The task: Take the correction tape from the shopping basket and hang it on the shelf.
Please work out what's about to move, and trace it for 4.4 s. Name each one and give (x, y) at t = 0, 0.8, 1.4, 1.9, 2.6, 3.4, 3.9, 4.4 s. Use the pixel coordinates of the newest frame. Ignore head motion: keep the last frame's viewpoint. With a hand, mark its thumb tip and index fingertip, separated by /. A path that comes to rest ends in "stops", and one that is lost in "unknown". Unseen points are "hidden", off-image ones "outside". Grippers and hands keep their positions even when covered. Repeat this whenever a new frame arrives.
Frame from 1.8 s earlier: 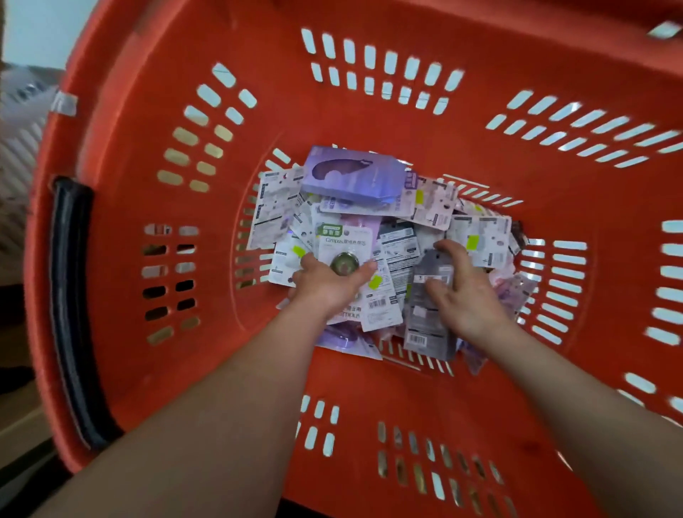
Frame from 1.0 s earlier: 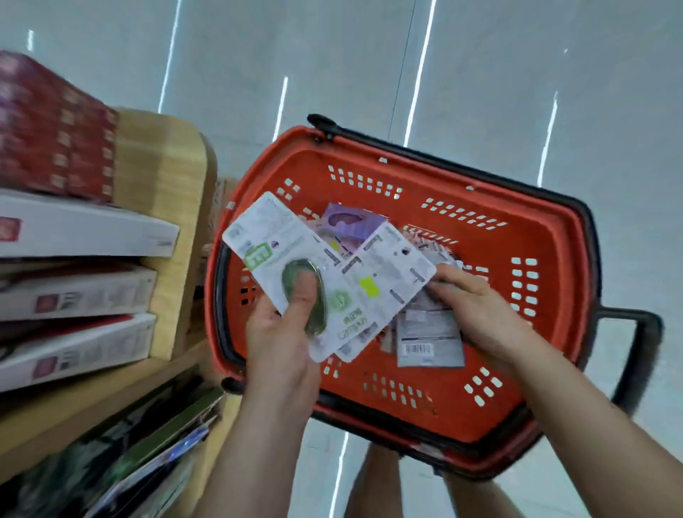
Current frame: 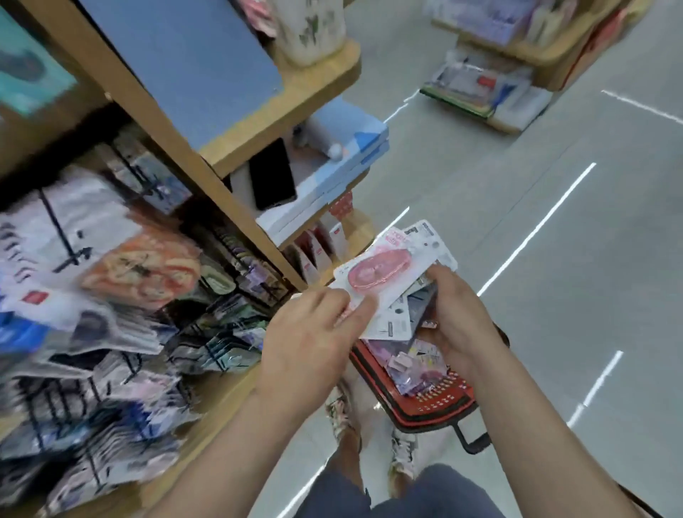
green correction tape pack: (321, 313) outside outside outside outside outside outside outside
pink correction tape pack: (382, 271) (118, 373) outside outside outside outside outside outside
pink correction tape pack with yellow sticker: (411, 294) (113, 290) hidden hidden hidden outside outside outside
left hand: (342, 324)/(363, 296) outside outside outside outside unknown
right hand: (419, 266)/(401, 273) (100, 340)/(88, 341) outside outside outside outside outside outside

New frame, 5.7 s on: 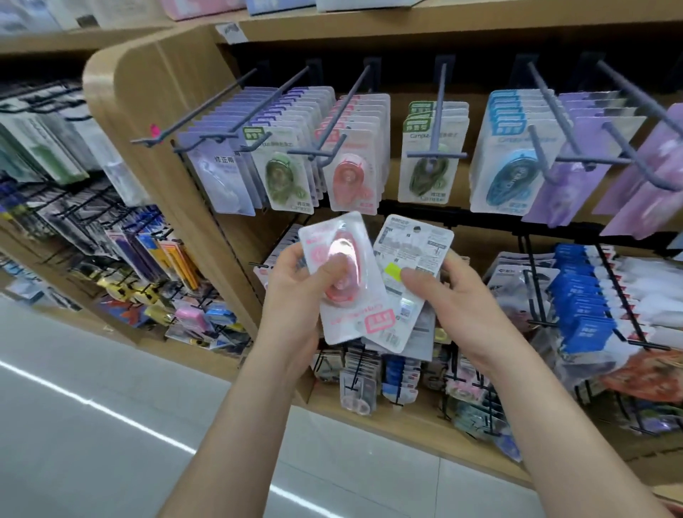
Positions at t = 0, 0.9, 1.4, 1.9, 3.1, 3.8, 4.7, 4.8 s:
pink correction tape pack: (346, 278) (319, 251) (319, 270) (301, 242) (333, 201) (351, 180) stops
green correction tape pack: (282, 175) (282, 175) (282, 175) (282, 175) (282, 175) (286, 171) (369, 243) (390, 236)
pink correction tape pack with yellow sticker: (406, 280) (345, 316) (370, 295) (349, 278) (370, 264) (351, 270) (425, 270) (447, 269)
gray correction tape box: (418, 340) (383, 350) (417, 325) hidden (403, 312) (374, 320) (437, 321) (456, 323)
left hand: (346, 258)/(336, 246) (299, 198)/(302, 197) (267, 273)/(286, 250) (291, 217)/(289, 218) (322, 204)/(310, 176) (296, 184)/(266, 176) (350, 239)/(354, 184) (373, 234)/(389, 175)
right hand: (401, 267)/(399, 245) (331, 292)/(336, 258) (365, 252)/(356, 236) (347, 245)/(335, 235) (367, 243)/(371, 220) (351, 251)/(359, 226) (409, 252)/(439, 215) (440, 254)/(465, 217)

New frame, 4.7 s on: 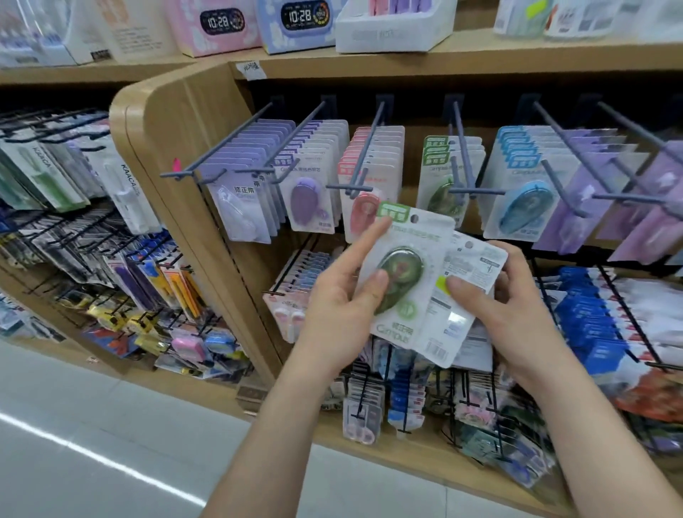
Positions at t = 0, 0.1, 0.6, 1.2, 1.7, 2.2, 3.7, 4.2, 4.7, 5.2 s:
green correction tape pack: (403, 273) (425, 266) (440, 260) (447, 205) stops
pink correction tape pack with yellow sticker: (459, 299) (480, 298) (500, 308) (502, 306) (434, 277) (411, 302) (361, 228) (370, 212) stops
gray correction tape box: (475, 350) (494, 352) (534, 371) (532, 367) (476, 321) (465, 326) (397, 306) (420, 290) (395, 287) (475, 349)
gray correction tape box: hidden hidden hidden hidden hidden hidden hidden hidden (457, 293) (562, 339)
left hand: (383, 270)/(389, 217) (407, 264)/(425, 209) (430, 258)/(433, 209) (493, 279)/(469, 231) (420, 286)/(445, 297) (370, 305)/(396, 308) (367, 256)/(342, 213) (376, 256)/(359, 230) (401, 307)/(376, 272) (483, 352)/(471, 327)
right hand: (443, 282)/(469, 246) (474, 283)/(494, 247) (501, 291)/(533, 258) (501, 281)/(534, 257) (474, 301)/(501, 253) (454, 280)/(440, 286) (397, 277)/(386, 282) (416, 282)/(473, 212) (438, 300)/(426, 263) (558, 325)/(520, 298)

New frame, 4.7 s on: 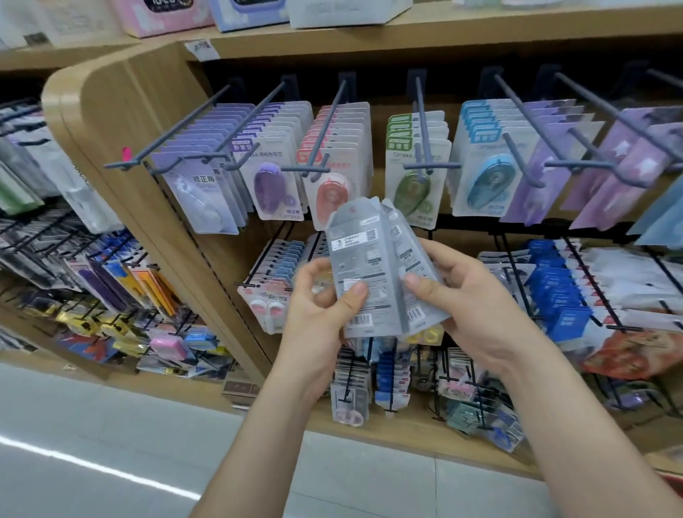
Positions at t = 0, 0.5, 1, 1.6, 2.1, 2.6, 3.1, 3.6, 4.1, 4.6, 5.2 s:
gray correction tape box: (363, 269) (443, 325) (679, 381) outside outside outside outside outside outside outside outside
gray correction tape box: (416, 269) (524, 308) outside outside outside outside outside outside outside outside hidden
left hand: (368, 288)/(344, 256) (450, 327)/(438, 303) outside outside outside outside outside outside outside outside outside
right hand: (404, 279)/(392, 243) (519, 295)/(484, 272) outside outside outside outside outside outside outside outside outside

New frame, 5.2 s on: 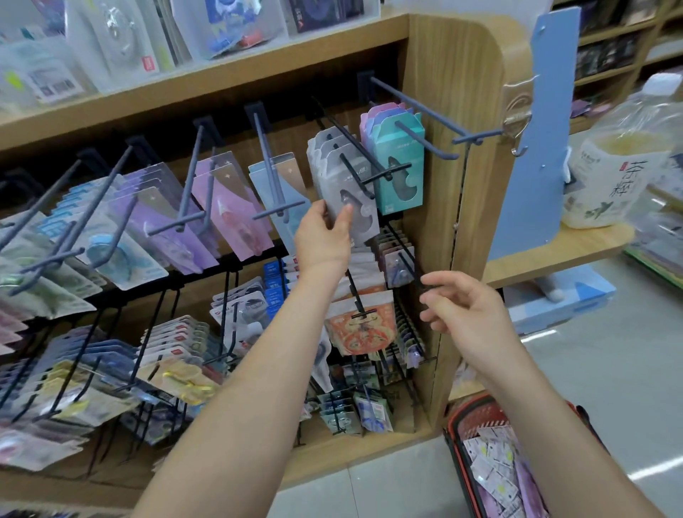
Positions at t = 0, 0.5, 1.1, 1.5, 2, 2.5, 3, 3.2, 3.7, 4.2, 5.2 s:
long lilac-pink correction tape pack: hidden hidden (532, 491) (532, 491) (532, 491) (532, 491) (532, 491) (532, 491) (530, 484) (517, 497) (494, 516)
left hand: (347, 202)/(345, 210) (397, 337)/(410, 334) (525, 480)/(542, 487) outside outside/(510, 504) outside/(525, 512) outside outside (552, 509)/(533, 499) (505, 476)/(504, 474) (482, 506)/(496, 506)
right hand: (428, 294)/(419, 278) (491, 367)/(479, 355) outside outside outside outside outside outside outside outside outside/(527, 516)

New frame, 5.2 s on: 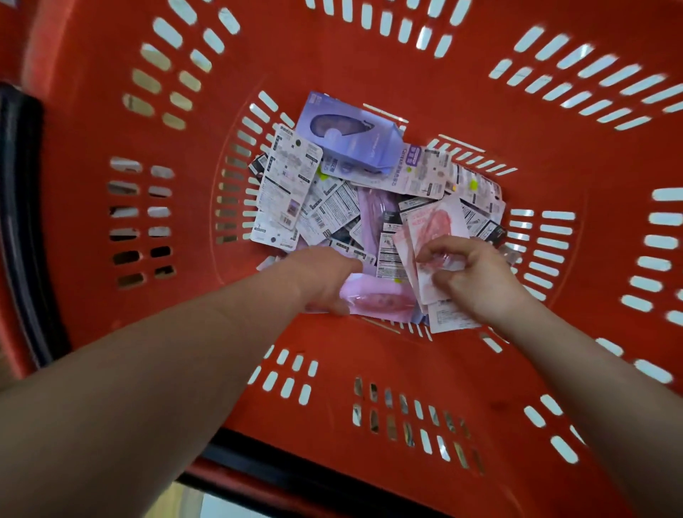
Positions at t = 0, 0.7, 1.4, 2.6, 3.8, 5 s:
bunch of pink correction tape packs: (435, 251) (458, 285) (514, 261) hidden hidden hidden
long lilac-pink correction tape pack: (374, 297) (433, 240) (471, 265) hidden hidden hidden
purple correction tape pack: hidden (307, 258) (343, 282) hidden hidden hidden
left hand: (349, 306)/(365, 268) (389, 296)/(403, 266) (359, 298)/(342, 265) unknown
right hand: (433, 275)/(408, 255) (424, 239)/(424, 254) (470, 272)/(478, 289) unknown

